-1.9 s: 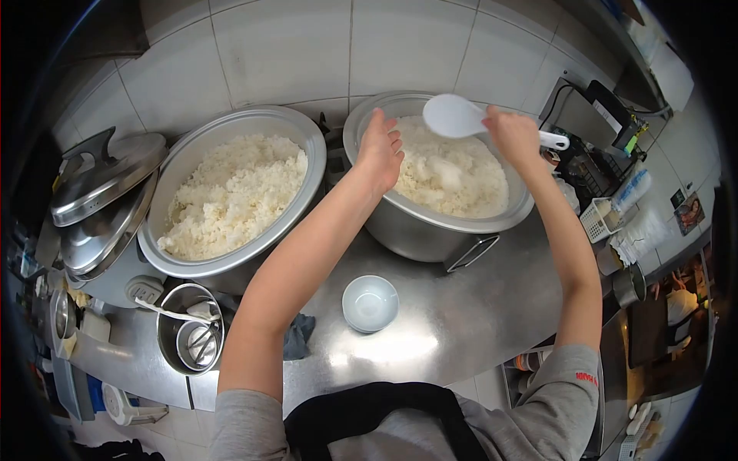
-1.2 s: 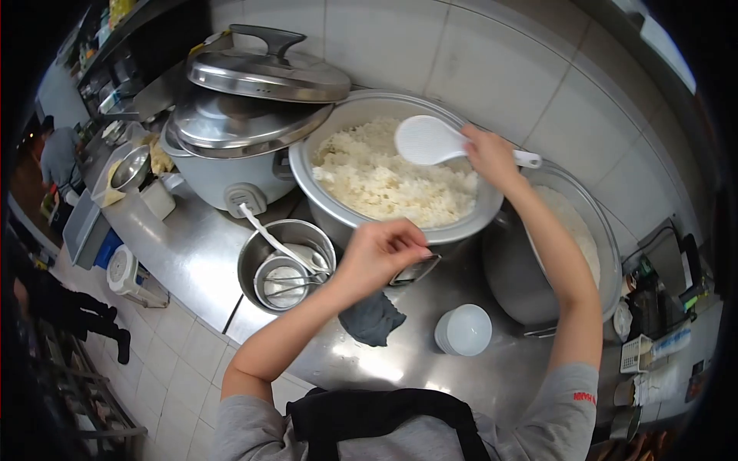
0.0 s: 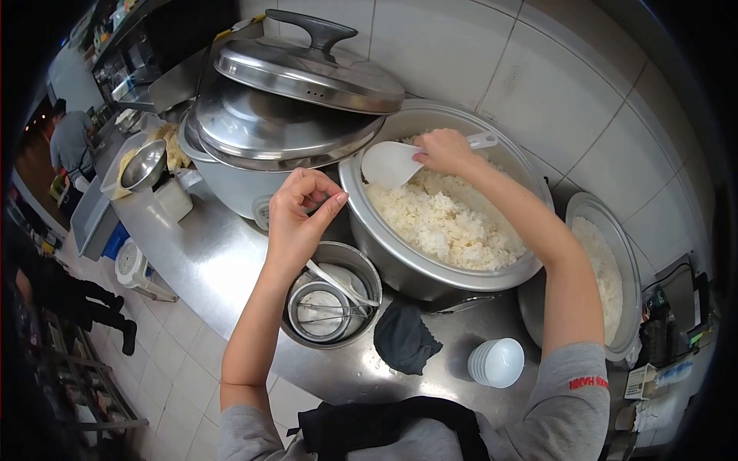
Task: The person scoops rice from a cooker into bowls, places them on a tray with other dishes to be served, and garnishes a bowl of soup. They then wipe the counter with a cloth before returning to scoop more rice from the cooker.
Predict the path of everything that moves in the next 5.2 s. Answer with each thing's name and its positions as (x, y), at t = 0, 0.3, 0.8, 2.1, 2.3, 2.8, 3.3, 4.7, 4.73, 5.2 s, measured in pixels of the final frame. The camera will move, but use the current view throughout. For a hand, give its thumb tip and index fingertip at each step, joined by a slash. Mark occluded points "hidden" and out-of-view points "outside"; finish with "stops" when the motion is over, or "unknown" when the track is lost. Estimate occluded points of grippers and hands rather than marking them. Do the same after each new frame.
white plastic rice paddle: (400, 161) (408, 174) (408, 160) (443, 194) (463, 208) (493, 182) (586, 211) (516, 206) (515, 208) (504, 227)
left hand: (345, 195)/(338, 191) (349, 189)/(343, 184) (372, 171)/(368, 166) (394, 208)/(390, 196) (416, 241)/(411, 214) (452, 176)/(440, 145) (579, 189)/(563, 163) (445, 211)/(448, 198) (434, 210)/(437, 196) (441, 254)/(440, 233)
right hand: (420, 155)/(425, 150) (431, 168)/(437, 160) (437, 147)/(436, 145) (479, 200)/(460, 187) (484, 214)/(455, 203) (493, 193)/(489, 194) (585, 221)/(582, 221) (541, 209)/(536, 197) (539, 211)/(535, 199) (527, 237)/(518, 222)

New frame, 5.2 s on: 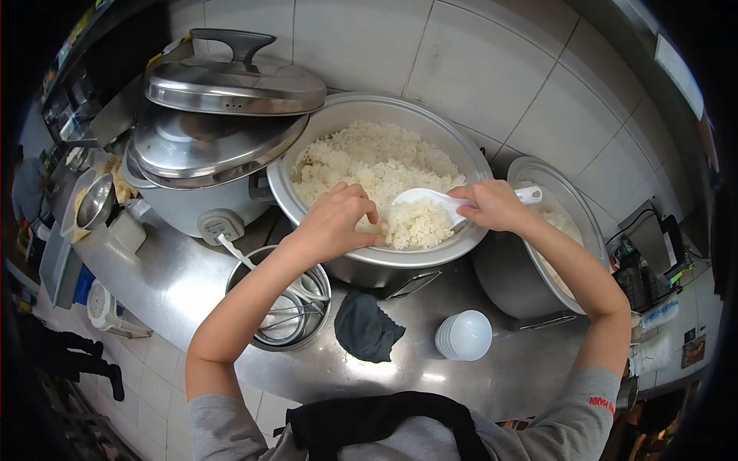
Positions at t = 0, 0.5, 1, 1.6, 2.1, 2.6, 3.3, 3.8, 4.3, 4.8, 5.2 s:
white plastic rice paddle: (438, 202) (442, 196) (456, 173) (489, 173) (585, 192) (526, 169) (404, 150) (370, 146) (388, 169) (393, 168) (405, 175)
left hand: (374, 238)/(370, 217) (375, 200)/(368, 187) (398, 163)/(388, 155) (439, 153)/(432, 146) (557, 189)/(556, 181) (485, 208)/(487, 196) (287, 185)/(286, 173) (267, 193)/(266, 182) (273, 202)/(271, 191) (325, 198)/(325, 182) (341, 209)/(340, 195)
right hand: (463, 208)/(453, 194) (448, 199)/(436, 196) (460, 176)/(454, 177) (491, 172)/(482, 171) (599, 211)/(594, 198) (556, 181)/(553, 172) (420, 142)/(425, 134) (387, 135)/(387, 128) (405, 160)/(417, 153) (412, 166)/(414, 157) (424, 177)/(431, 168)

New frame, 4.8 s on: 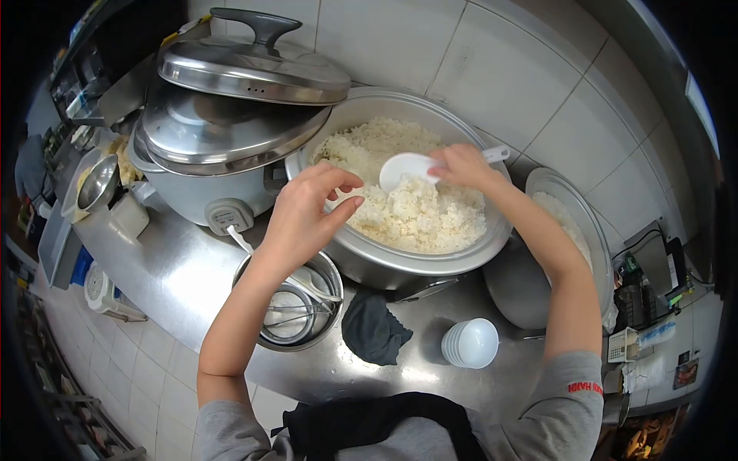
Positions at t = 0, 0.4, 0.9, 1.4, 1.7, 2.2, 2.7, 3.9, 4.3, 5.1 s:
white plastic rice paddle: (415, 169) (429, 178) (432, 179) (441, 196) (464, 167) (568, 198) (583, 257) (466, 177) (465, 188) (457, 204)
left hand: (353, 198)/(353, 181) (362, 208)/(363, 194) (400, 209)/(402, 193) (400, 225)/(397, 201) (423, 125)/(411, 113) (530, 124)/(535, 141) (567, 170)/(558, 179) (363, 206)/(364, 191) (364, 202)/(367, 187) (419, 221)/(417, 204)
right hand: (435, 168)/(437, 160) (448, 181)/(455, 173) (451, 181)/(454, 175) (459, 212)/(457, 204) (464, 180)/(463, 178) (570, 196)/(564, 191) (602, 276)/(599, 256) (487, 172)/(491, 168) (483, 185)/(486, 178) (466, 210)/(464, 211)

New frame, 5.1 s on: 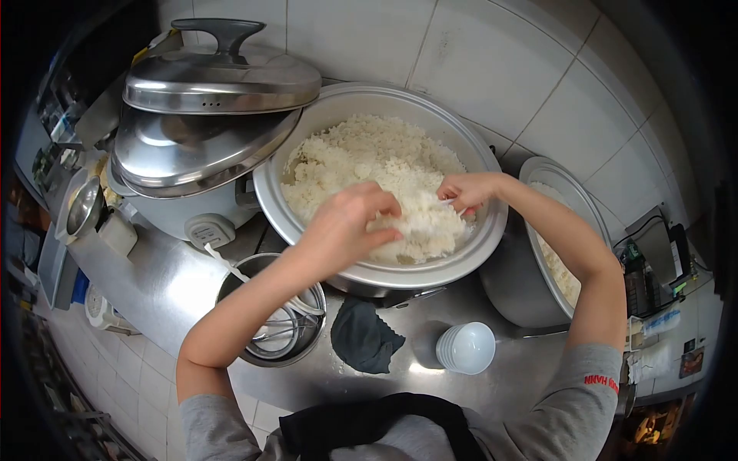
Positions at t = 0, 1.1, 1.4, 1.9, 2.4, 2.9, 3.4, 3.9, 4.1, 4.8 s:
white plastic rice paddle: (443, 204) (601, 206) (591, 249) (609, 215) (408, 137) (422, 130) (420, 163) (441, 126) (386, 122) (337, 183)
left hand: (395, 231)/(392, 212) (594, 211)/(590, 193) (588, 226)/(585, 216) (436, 132)/(437, 122) (315, 209)/(311, 194) (305, 197)/(303, 185) (314, 188)/(311, 178) (315, 189)/(312, 176) (304, 182)/(303, 166) (304, 173)/(307, 159)
right hand: (453, 210)/(451, 211) (608, 216)/(606, 213) (608, 266)/(609, 256) (623, 232)/(623, 217) (434, 133)/(430, 122) (443, 131)/(446, 128) (442, 156)/(446, 151) (461, 128)/(465, 122) (416, 125)/(417, 120) (364, 173)/(366, 169)

